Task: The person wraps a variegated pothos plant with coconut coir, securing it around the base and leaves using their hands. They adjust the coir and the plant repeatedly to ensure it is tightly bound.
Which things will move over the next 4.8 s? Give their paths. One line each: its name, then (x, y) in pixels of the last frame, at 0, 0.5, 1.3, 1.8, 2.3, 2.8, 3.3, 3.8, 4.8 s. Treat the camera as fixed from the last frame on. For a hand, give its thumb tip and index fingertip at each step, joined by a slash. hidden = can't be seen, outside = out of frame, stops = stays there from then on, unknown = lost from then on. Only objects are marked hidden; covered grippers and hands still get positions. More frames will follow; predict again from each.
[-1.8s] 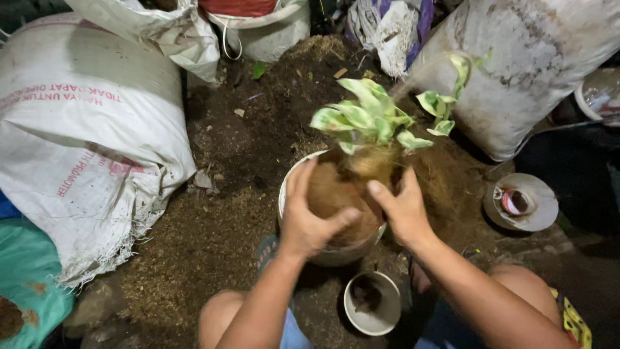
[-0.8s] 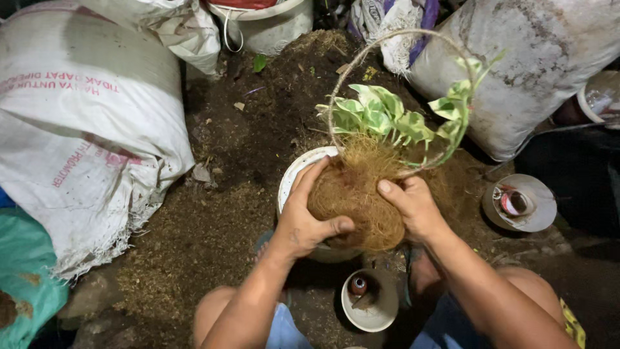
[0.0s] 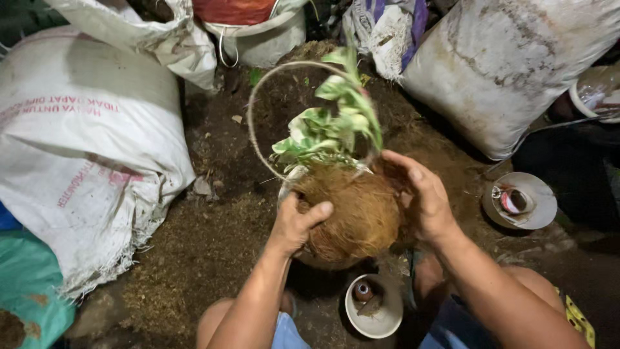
variegated pothos in a coir ball with hoop: (347, 199) (330, 215) (332, 218) (308, 195) (294, 204) (347, 253) (292, 180) (344, 212) (318, 191)
left hand: (330, 209)/(324, 180) (320, 222)/(314, 193) (339, 222)/(339, 196) (269, 193)/(303, 172) (262, 200)/(300, 183) (310, 257)/(327, 194) (265, 175)/(278, 165) (317, 199)/(320, 181) (284, 179)/(299, 169)
right hand: (406, 176)/(381, 160) (356, 228)/(349, 183) (349, 246)/(345, 191) (398, 153)/(364, 150) (469, 143)/(456, 149) (444, 129)/(438, 132) (320, 265)/(317, 262) (389, 152)/(389, 150) (339, 241)/(333, 233)

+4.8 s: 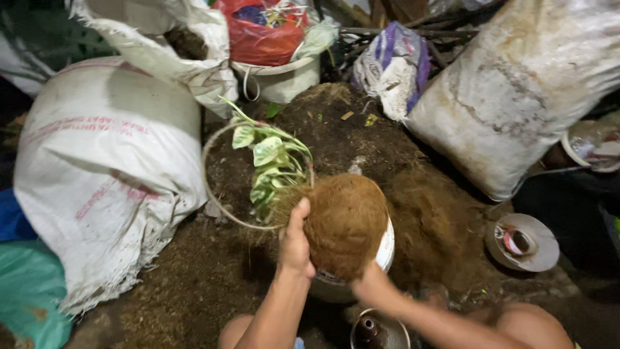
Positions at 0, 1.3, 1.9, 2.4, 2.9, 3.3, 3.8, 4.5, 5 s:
variegated pothos in a coir ball with hoop: (334, 215) (343, 236) (337, 226) (315, 206) (340, 236) (339, 238) (330, 239) (369, 251) (360, 254)
left hand: (304, 202)/(316, 194) (319, 214)/(327, 205) (318, 218)/(323, 202) (278, 218)/(297, 193) (305, 239)/(317, 213) (313, 243)/(316, 211) (307, 240)/(312, 204) (340, 231)/(344, 211) (312, 244)/(339, 219)
right hand: (348, 268)/(342, 260) (389, 195)/(386, 191) (401, 211)/(394, 203) (350, 317)/(348, 308) (345, 253)/(343, 245) (405, 287)/(395, 272) (332, 323)/(329, 316) (392, 201)/(387, 200) (392, 211)/(387, 208)

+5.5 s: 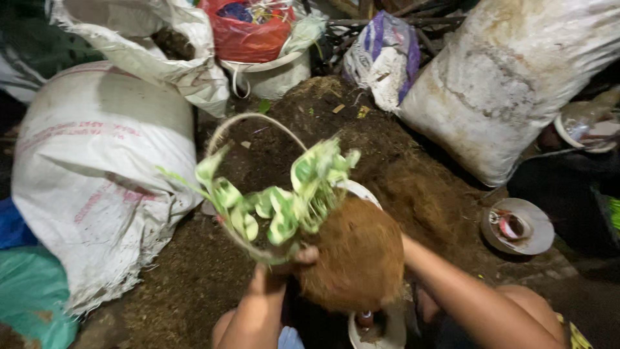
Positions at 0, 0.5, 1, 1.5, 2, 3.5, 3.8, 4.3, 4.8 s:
variegated pothos in a coir ball with hoop: (344, 247) (321, 242) (314, 230) (339, 267) (317, 244) (345, 241) (346, 246) (359, 265) (353, 246)
left hand: (294, 233)/(317, 200) (308, 237)/(311, 188) (282, 227)/(287, 182) (305, 241)/(312, 191) (290, 230)/(289, 183) (324, 233)/(327, 211) (320, 248)/(338, 223) (323, 256)/(349, 222) (316, 242)/(338, 208)
right hand: (350, 222)/(343, 216) (381, 236)/(370, 224) (338, 305)/(331, 294) (356, 210)/(351, 208) (384, 288)/(372, 279) (382, 184)/(376, 184) (385, 183)/(382, 182) (411, 182)/(437, 187) (351, 210)/(355, 211)

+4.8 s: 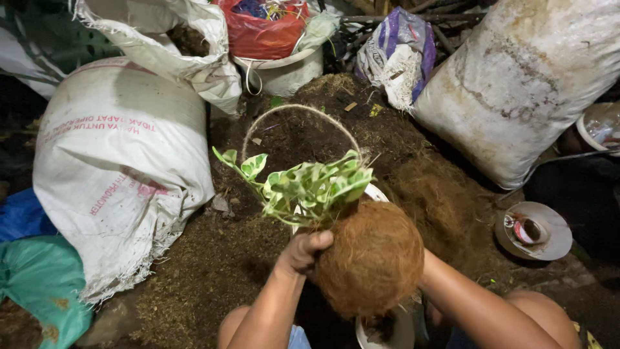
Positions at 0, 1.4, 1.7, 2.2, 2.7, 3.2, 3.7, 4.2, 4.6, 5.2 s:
variegated pothos in a coir ball with hoop: (363, 245) (333, 215) (344, 237) (334, 219) (350, 240) (333, 222) (357, 252) (327, 223) (357, 257) (361, 246)
left hand: (326, 240)/(348, 206) (324, 203)/(324, 193) (341, 219)/(337, 200) (323, 206)/(325, 203) (351, 226)/(347, 201) (334, 209)/(325, 195) (350, 238)/(356, 208) (311, 217)/(316, 192) (327, 243)/(348, 222) (341, 238)/(340, 239)
right hand: (360, 209)/(365, 210) (348, 297)/(341, 286) (381, 215)/(371, 206) (340, 287)/(336, 278) (380, 206)/(372, 197) (346, 294)/(342, 286) (378, 196)/(373, 192) (361, 309)/(353, 297) (372, 207)/(365, 201) (390, 191)/(386, 194)

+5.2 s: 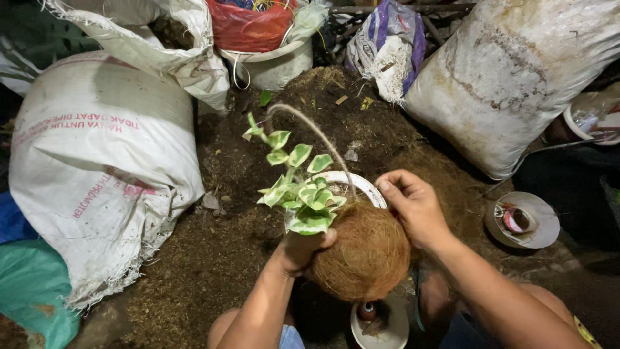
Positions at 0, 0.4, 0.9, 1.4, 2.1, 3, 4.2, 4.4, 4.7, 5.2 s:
variegated pothos in a coir ball with hoop: (355, 240) (367, 251) (328, 199) (345, 236) (355, 235) (354, 208) (376, 223) (374, 220) (367, 205) (370, 201)
left hand: (334, 233)/(333, 234) (335, 243)/(344, 216) (303, 193)/(312, 180) (333, 228)/(334, 207) (302, 228)/(330, 195) (296, 205)/(302, 176) (287, 187)/(326, 173) (293, 179)/(322, 175) (322, 215)/(317, 181) (331, 210)/(318, 185)
right hand: (383, 185)/(379, 188) (403, 178)/(422, 184) (344, 247)/(343, 240) (377, 199)/(375, 200) (394, 190)/(353, 196) (397, 182)/(372, 176) (398, 190)/(370, 190) (400, 192)/(372, 191) (408, 182)/(376, 176) (412, 186)/(385, 178)

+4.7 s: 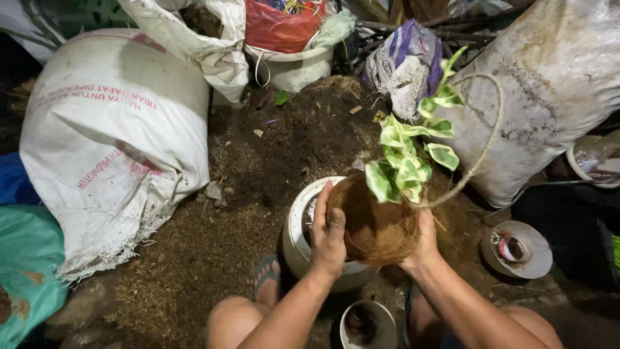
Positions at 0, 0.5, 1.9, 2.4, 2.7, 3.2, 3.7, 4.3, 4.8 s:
variegated pothos in a coir ball with hoop: (378, 211) (380, 208) (375, 202) (368, 223) (366, 207) (372, 220) (374, 207) stops
left hand: (336, 214)/(331, 182) (344, 211)/(331, 186) (372, 241)/(330, 179) (343, 226)/(332, 190) (328, 226)/(319, 178) (332, 207)/(339, 179) (391, 253)/(333, 179) (382, 262)/(342, 186) (377, 243)/(334, 180)
right hand: (419, 194)/(388, 185) (423, 198)/(396, 188) (435, 189)/(393, 192) (389, 225)/(373, 210) (393, 207)/(374, 201) (401, 212)/(376, 203) (405, 197)/(379, 194) (394, 195)/(363, 194) (393, 207)/(379, 198)

